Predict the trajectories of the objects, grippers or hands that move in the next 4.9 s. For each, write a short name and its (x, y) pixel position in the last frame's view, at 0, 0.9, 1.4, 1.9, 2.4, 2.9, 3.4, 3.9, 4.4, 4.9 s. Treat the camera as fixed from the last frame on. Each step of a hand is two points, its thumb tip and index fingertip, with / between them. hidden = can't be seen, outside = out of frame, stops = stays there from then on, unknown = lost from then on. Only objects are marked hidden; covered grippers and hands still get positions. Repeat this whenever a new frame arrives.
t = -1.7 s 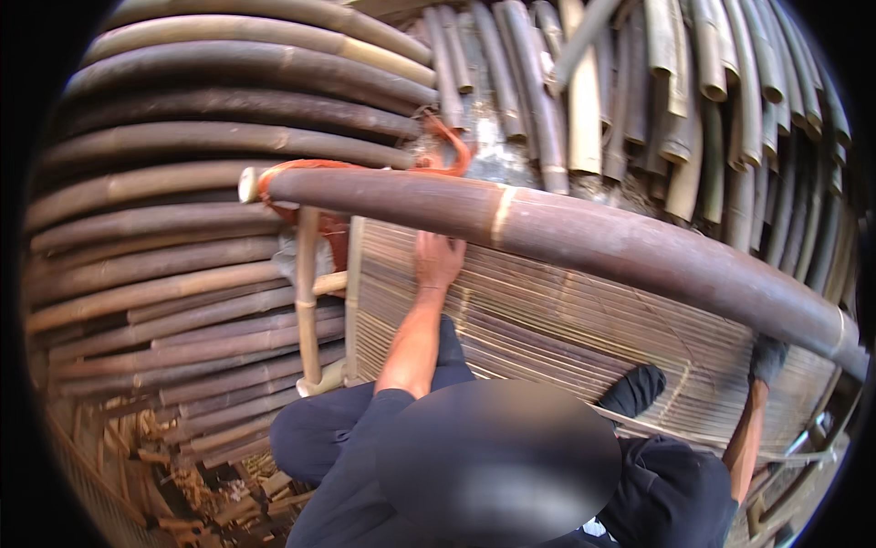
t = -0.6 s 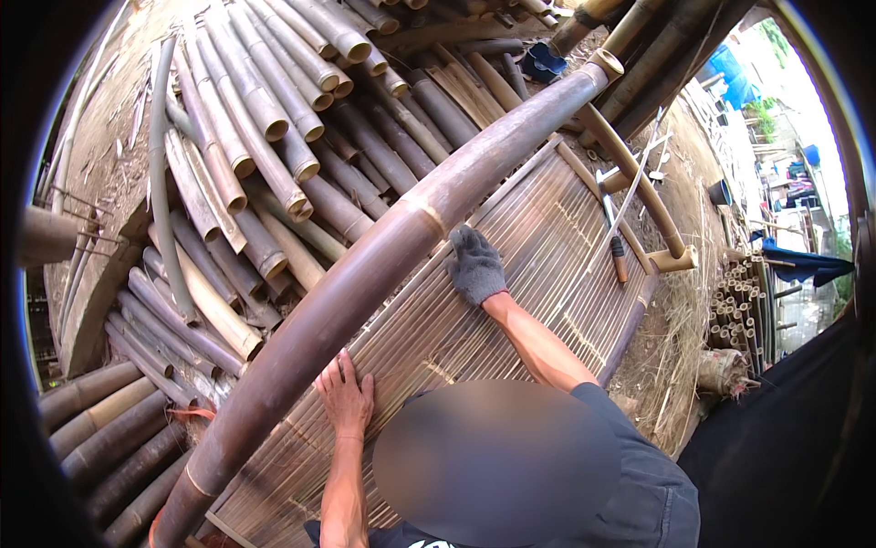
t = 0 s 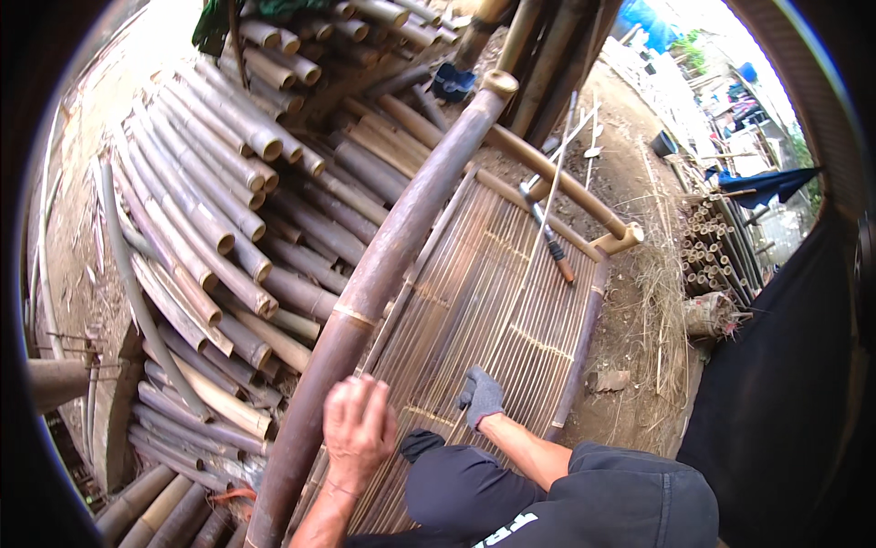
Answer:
machete with wooden handle: (547, 236) (547, 236) (547, 236) (547, 236) (547, 236) (547, 236) (547, 236) (547, 236) (559, 242) (724, 288)
thin pale bamboo strip: (545, 219) (628, 244) (652, 302) (610, 189) (614, 175) stops
long flat bamboo slat: hidden hidden hidden hidden (581, 55) (601, 76) (580, 91) (537, 221) (543, 287) (593, 302)
left hand: (385, 408)/(371, 381) (328, 357)/(285, 335) (339, 332)/(295, 302) (452, 155)/(423, 130) (460, 152)/(435, 128) (463, 152)/(437, 129) (584, 203)/(592, 176) (487, 368)/(465, 375) (537, 448)/(527, 450) (572, 414)/(568, 400)
right hand: (472, 368)/(470, 374) (628, 360)/(619, 373) (592, 475)/(586, 482) (618, 198)/(617, 194) (566, 84)/(588, 84) (594, 85)/(587, 94) (600, 116)/(601, 117) (596, 214)/(599, 208) (566, 266)/(565, 247) (703, 315)/(705, 307)

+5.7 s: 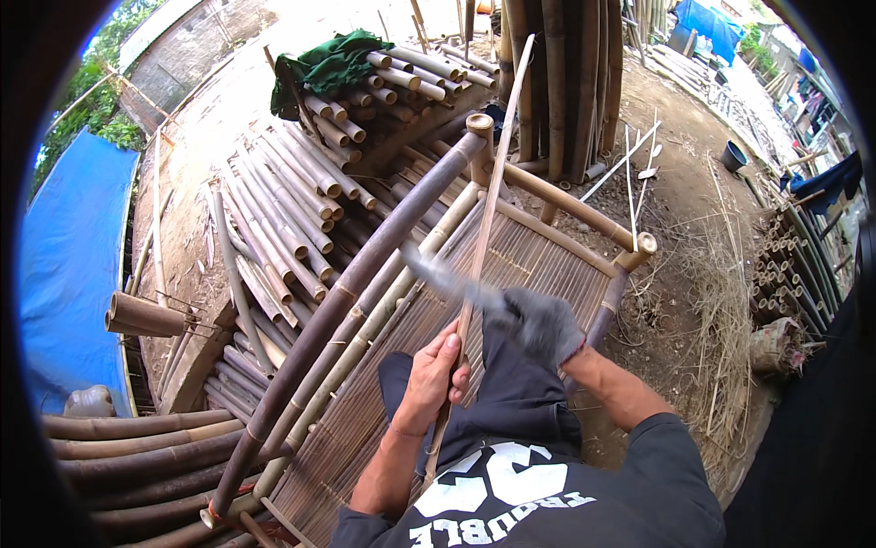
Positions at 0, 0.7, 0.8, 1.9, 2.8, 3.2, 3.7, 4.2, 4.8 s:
machete with wooden handle: (472, 292) (511, 273) (508, 284) (748, 209) (555, 262) (532, 283) (596, 211) (615, 203) (697, 216)
long flat bamboo slat: (478, 267) (500, 277) (501, 276) (553, 332) (547, 244) (538, 259) (553, 289) (560, 303) (545, 273)
left hand: (454, 335)/(466, 322) (443, 413)/(454, 394) (442, 417)/(453, 398) (390, 501)/(402, 486) (522, 315)/(521, 302) (502, 356)/(503, 327) (471, 411)/(477, 383) (452, 436)/(460, 411) (460, 427)/(462, 405)
right hand: (492, 319)/(509, 305) (532, 277)/(548, 277) (533, 282)/(549, 279) (734, 198)/(738, 221) (554, 290)/(573, 282) (553, 284)/(571, 277) (590, 249)/(605, 251) (625, 232)/(637, 240) (688, 213)/(680, 225)

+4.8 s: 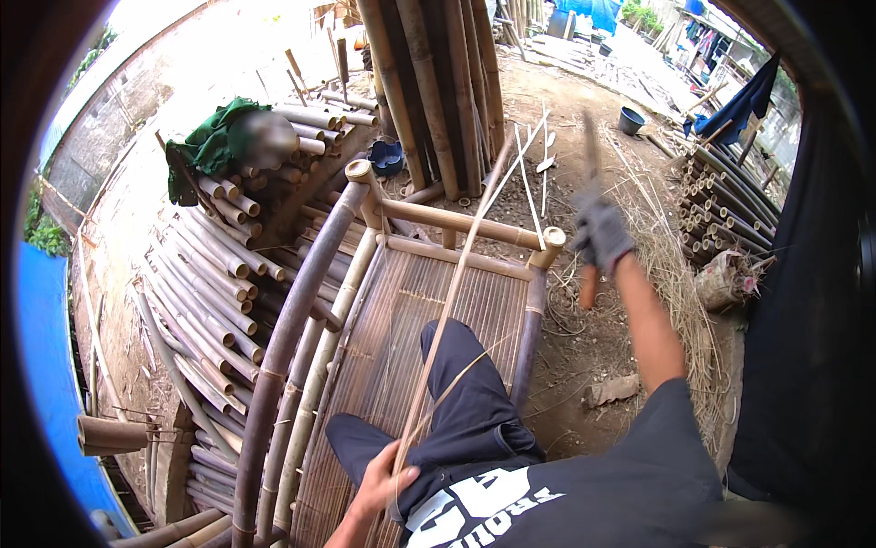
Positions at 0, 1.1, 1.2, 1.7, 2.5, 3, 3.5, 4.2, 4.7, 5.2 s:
machete with wooden handle: (593, 199) (445, 274) (444, 267) (437, 327) (499, 226) (488, 234) (511, 221) (429, 347) (447, 309) (464, 280)
long flat bamboo slat: (449, 304) (434, 322) (434, 321) (434, 309) (458, 330) (452, 323) (476, 333) (431, 318) (439, 332) (445, 333)
left hand: (413, 474)/(410, 452) (422, 397)/(432, 415) (422, 416)/(431, 433) (427, 389)/(437, 410) (414, 466)/(424, 486) (413, 477)/(420, 494) (422, 494)/(429, 511) (424, 390)/(437, 400) (429, 411)/(438, 422) (426, 442)/(436, 449)
right hand: (581, 199)/(577, 212) (451, 299)/(476, 289) (464, 278)/(489, 275) (443, 347)/(463, 328) (497, 263)/(512, 255) (503, 258)/(518, 260) (522, 236)/(537, 243) (444, 344)/(465, 322) (453, 330)/(476, 311) (470, 295)/(493, 281)

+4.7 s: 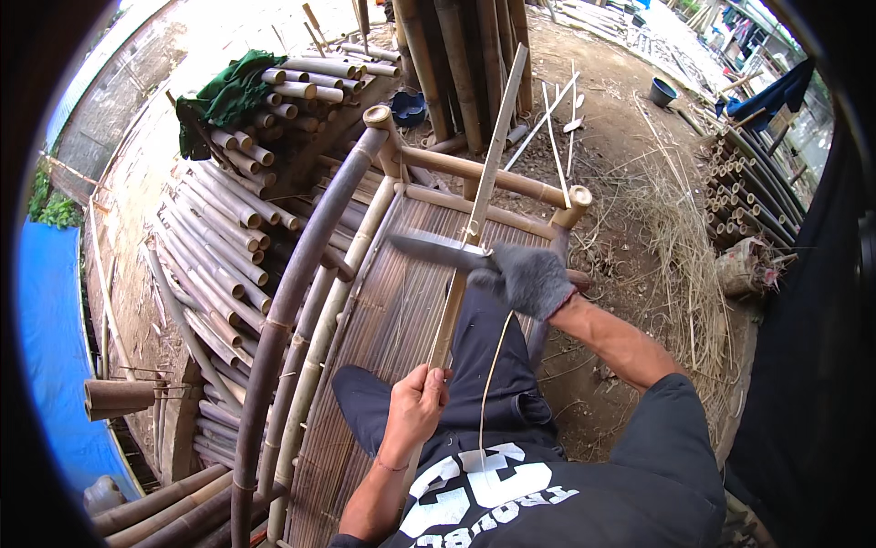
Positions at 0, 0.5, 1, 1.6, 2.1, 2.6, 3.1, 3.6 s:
machete with wooden handle: (468, 256) (489, 227) (562, 161) (486, 259) (548, 176) (637, 182) (472, 304) hidden
long flat bamboo slat: (458, 281) (465, 283) (492, 307) (464, 278) (512, 272) (475, 288) (456, 229) (182, 225)
left hand: (442, 367)/(450, 379) (435, 401)/(445, 408) (411, 471)/(420, 476) (438, 358)/(449, 382) (447, 411)/(453, 428) (407, 442)/(412, 436) (425, 310)/(421, 299) unknown
right hand: (474, 279)/(500, 261) (494, 243)/(520, 231) (570, 185)/(588, 195) (499, 264)/(521, 254) (555, 207)/(575, 218) (634, 170)/(615, 183) (445, 351)/(440, 333) (473, 343)/(469, 326)

